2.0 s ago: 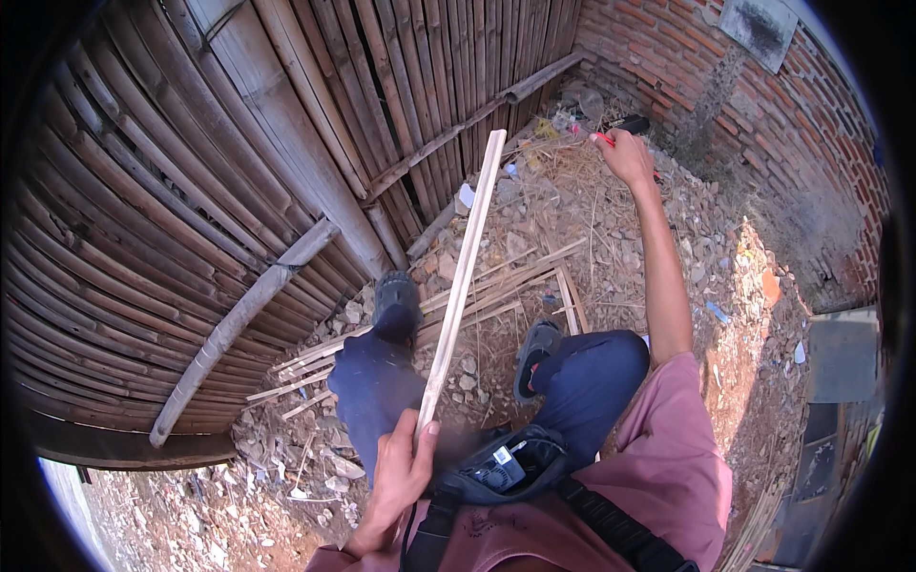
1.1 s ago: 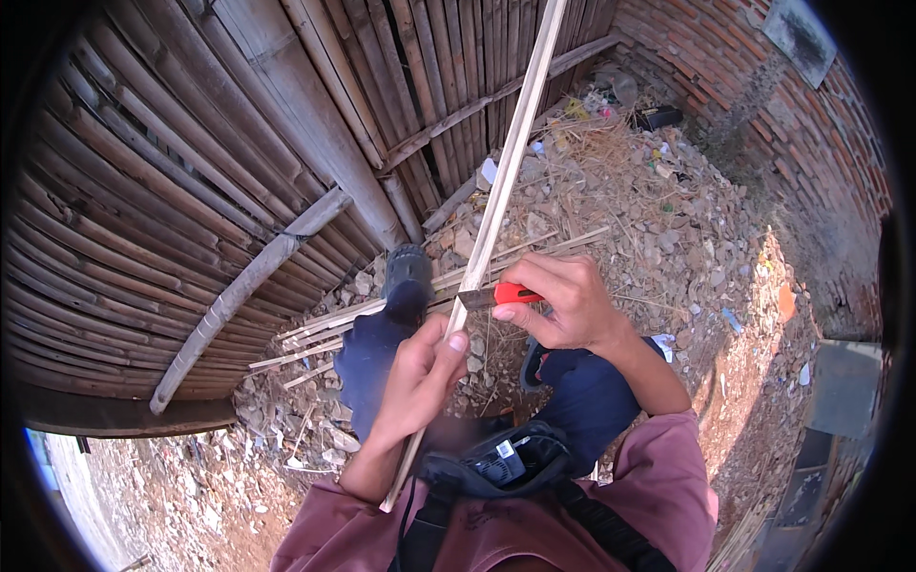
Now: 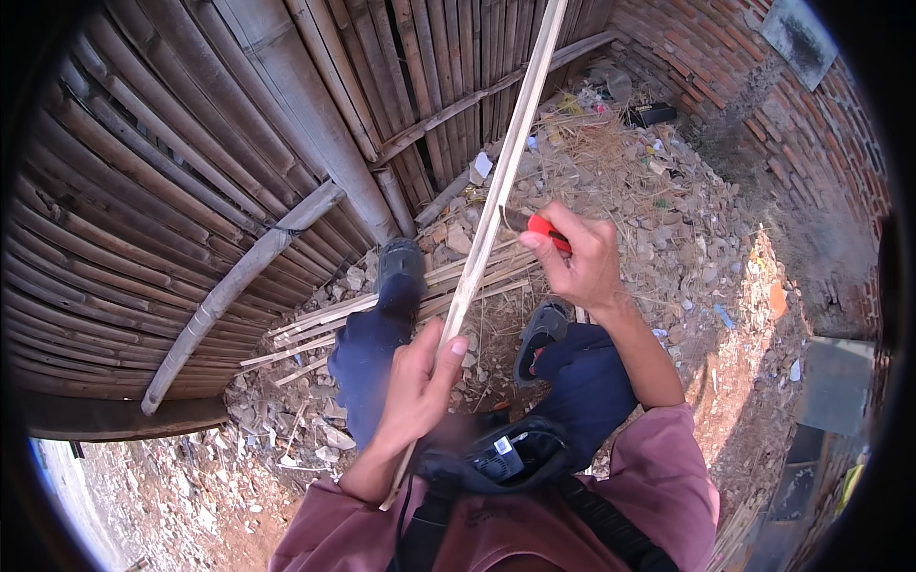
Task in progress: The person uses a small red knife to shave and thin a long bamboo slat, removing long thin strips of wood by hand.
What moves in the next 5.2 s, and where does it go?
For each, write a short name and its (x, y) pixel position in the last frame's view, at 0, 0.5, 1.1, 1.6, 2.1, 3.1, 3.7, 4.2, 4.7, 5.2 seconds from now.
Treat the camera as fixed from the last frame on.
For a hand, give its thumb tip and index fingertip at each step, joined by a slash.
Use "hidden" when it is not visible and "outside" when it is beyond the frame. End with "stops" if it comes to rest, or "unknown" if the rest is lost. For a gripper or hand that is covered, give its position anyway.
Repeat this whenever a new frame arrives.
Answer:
long pale bamboo slat: (474, 272) (472, 272) (469, 273) (492, 283) (474, 267) (485, 275) (496, 285) (490, 294) (465, 305) (482, 276)
small red utility knife: (547, 232) (532, 265) (505, 288) (641, 148) (517, 291) (548, 226) (574, 214) (586, 168) (608, 191) (619, 160)
left hand: (461, 335)/(457, 351) (464, 332)/(459, 352) (466, 334)/(452, 343) (475, 354)/(465, 369) (462, 336)/(464, 341) (464, 347)/(463, 360) (468, 363)/(466, 369) (457, 388)/(455, 391) (443, 398)/(442, 403) (464, 340)/(462, 336)
right hand: (512, 249)/(536, 240) (504, 284)/(529, 264) (479, 311)/(507, 287) (626, 148)/(625, 166) (493, 316)/(512, 284) (511, 246)/(536, 239) (553, 221)/(565, 214) (571, 168)/(583, 176) (600, 185)/(616, 197) (613, 170)/(602, 172)

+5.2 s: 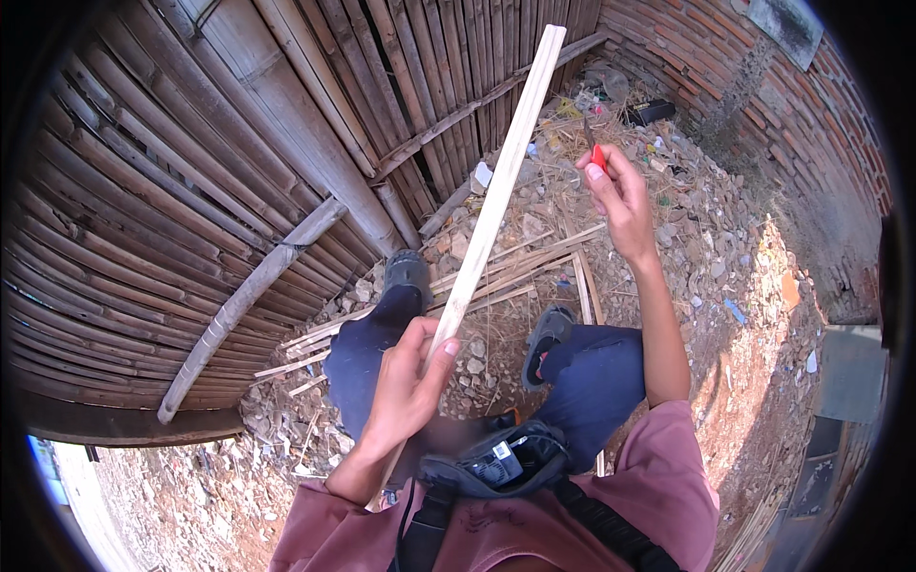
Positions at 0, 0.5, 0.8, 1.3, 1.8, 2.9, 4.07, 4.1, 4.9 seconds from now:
long pale bamboo slat: (468, 280) (455, 271) (453, 275) (452, 277) (455, 267) (457, 267) (462, 271) (461, 271) (481, 276)
small red utility knife: (597, 157) (487, 294) (480, 303) (477, 306) (476, 312) (482, 295) (484, 296) (483, 297) (599, 134)
left hand: (452, 342)/(451, 339) (453, 325)/(453, 318) (449, 324)/(453, 316) (446, 322)/(453, 318) (441, 322)/(452, 316) (448, 322)/(453, 334) (447, 327)/(455, 337) (446, 328)/(454, 337) (451, 346)/(450, 364)
right hand: (590, 168)/(582, 171) (468, 316)/(487, 291) (462, 324)/(485, 299) (459, 326)/(484, 303) (457, 332)/(480, 306) (461, 312)/(487, 295) (463, 316)/(491, 294) (462, 317)/(490, 295) (589, 143)/(591, 166)

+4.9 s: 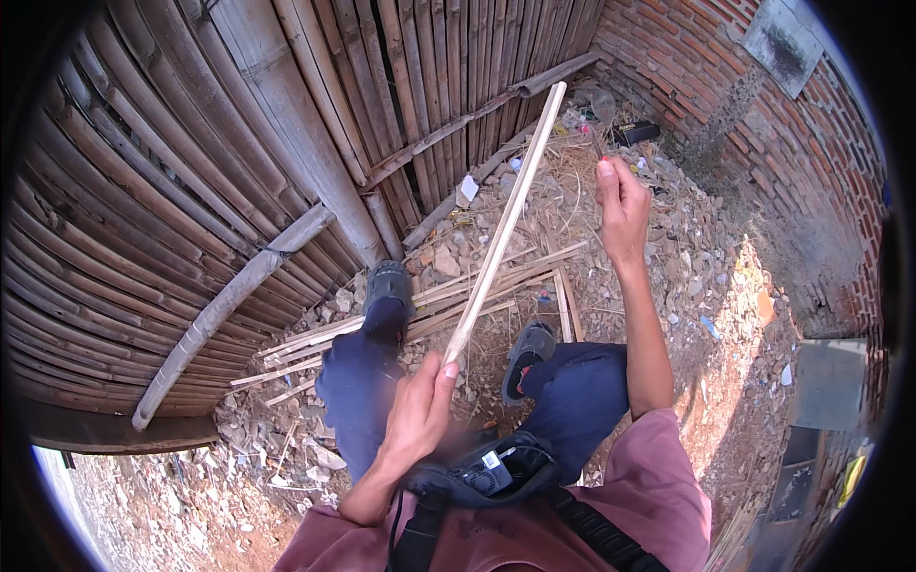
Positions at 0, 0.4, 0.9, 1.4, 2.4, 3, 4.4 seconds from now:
long pale bamboo slat: (479, 293) (476, 279) (469, 279) (453, 287) (461, 303) (462, 316) (450, 301)
small red utility knife: (603, 160) (534, 268) (502, 289) (479, 324) (528, 220) (540, 189) (489, 299)
left hand: (448, 362)/(445, 379) (449, 354)/(450, 375) (448, 359)/(446, 374) (445, 352)/(439, 358) (442, 401)/(433, 410) (434, 413)/(426, 426) (424, 386)/(432, 396)
right hand: (594, 169)/(592, 190) (515, 276)/(531, 266) (485, 307)/(508, 287) (464, 342)/(485, 317) (516, 216)/(529, 216) (528, 192)/(537, 198) (469, 317)/(488, 294)

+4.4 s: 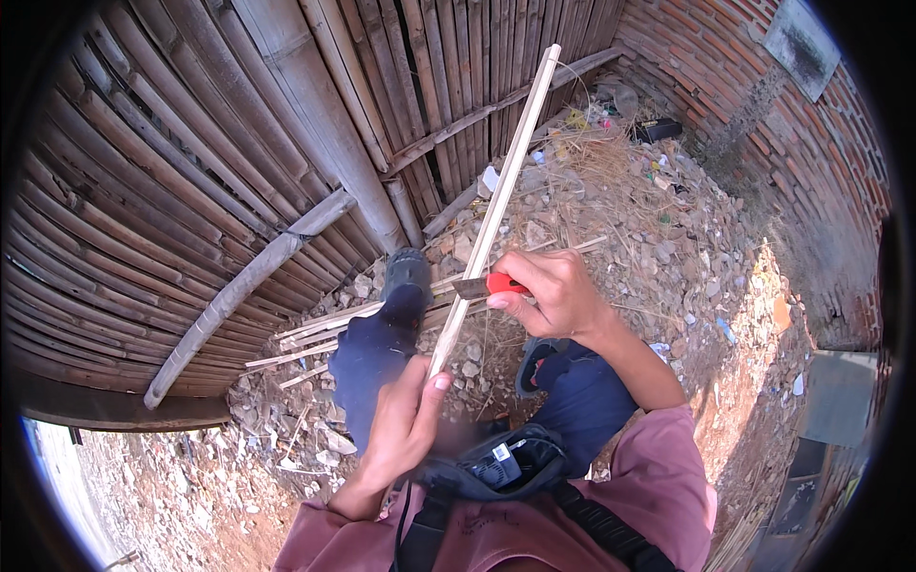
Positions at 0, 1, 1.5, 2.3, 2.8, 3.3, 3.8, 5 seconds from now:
small red utility knife: (505, 285) (478, 303) (539, 248) (536, 226) (493, 307) (483, 310) (540, 219) (591, 207)
left hand: (437, 370)/(445, 381) (446, 331)/(444, 333) (444, 337)/(446, 339) (449, 357)/(445, 360) (451, 358)/(445, 356) (446, 350)/(440, 348) (444, 375)/(440, 374) (450, 364)/(442, 360)
right hand: (485, 302)/(505, 280) (466, 315)/(491, 300) (520, 251)/(536, 246) (513, 241)/(533, 239) (479, 321)/(498, 297) (473, 327)/(487, 300) (510, 240)/(530, 235) (587, 168)/(542, 157)

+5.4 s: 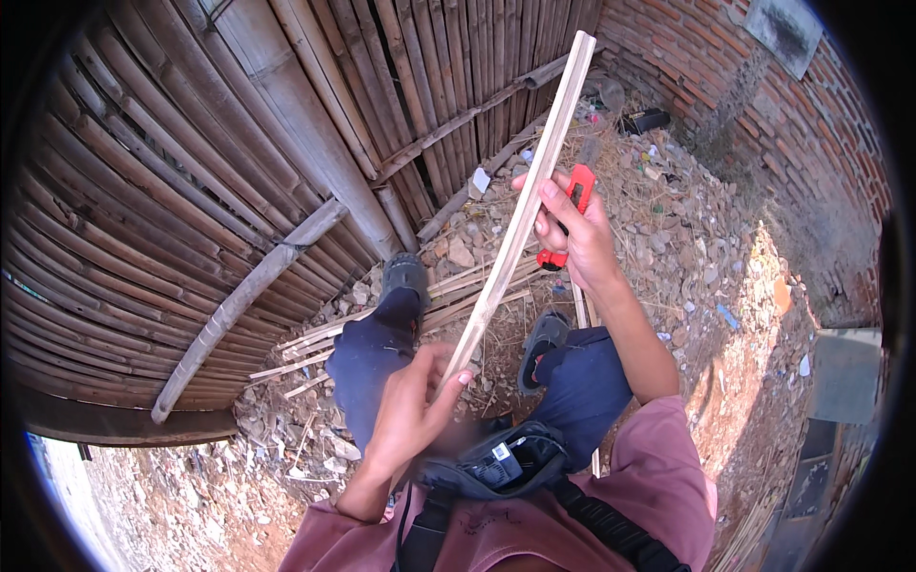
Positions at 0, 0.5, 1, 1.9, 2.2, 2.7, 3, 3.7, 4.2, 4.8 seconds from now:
long pale bamboo slat: (497, 286) (466, 275) (464, 272) (467, 278) (458, 278) (453, 279) (475, 283) (463, 280) (478, 283) (474, 277)
small red utility knife: (571, 207) (512, 280) (481, 310) (587, 178) (483, 301) (477, 306) (583, 176) (486, 302) (576, 194) (500, 291)
left hand: (465, 368)/(459, 358) (446, 335)/(453, 345) (461, 334)/(458, 335) (453, 343)/(450, 362) (455, 335)/(455, 339) (454, 336)/(448, 338) (454, 354)/(448, 366) (452, 346)/(449, 348) (454, 360)/(448, 368) (458, 354)/(448, 355)
right hand: (544, 184)/(515, 183) (492, 292)/(503, 276) (462, 331)/(485, 307) (564, 188)/(574, 205) (467, 317)/(492, 299) (462, 326)/(486, 304) (559, 188)/(574, 203) (469, 322)/(497, 301) (555, 201)/(573, 209) (483, 312)/(509, 287)

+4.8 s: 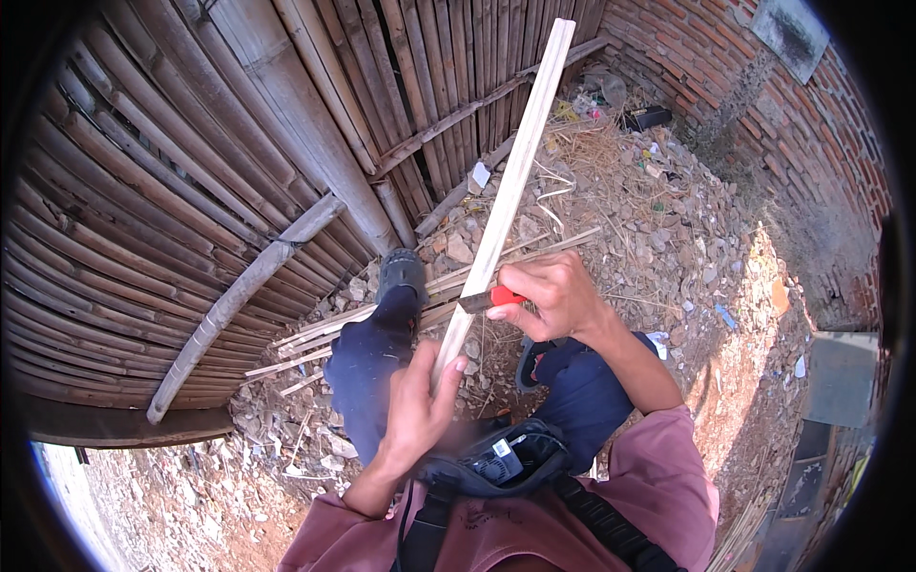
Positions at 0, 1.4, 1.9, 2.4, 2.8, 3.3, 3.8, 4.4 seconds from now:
long pale bamboo slat: (478, 280) (486, 287) (467, 298) (438, 294) (447, 295) (458, 293) (443, 290) (439, 288)
small red utility knife: (505, 296) (552, 224) (546, 192) (527, 134) (543, 139) (538, 133) (518, 126) (519, 191)
left hand: (461, 360)/(450, 360) (452, 391)/(440, 395) (436, 410)/(423, 418) (419, 409)/(407, 417) (416, 419)/(407, 432) (425, 421)/(414, 427) (420, 409)/(410, 415) (419, 402)/(412, 419)
right hand: (488, 317)/(514, 291) (518, 245)/(549, 238) (525, 203)/(551, 199) (513, 134)/(526, 135) (532, 133)/(543, 157) (525, 139)/(542, 148) (506, 130)/(524, 135) (500, 205)/(509, 190)

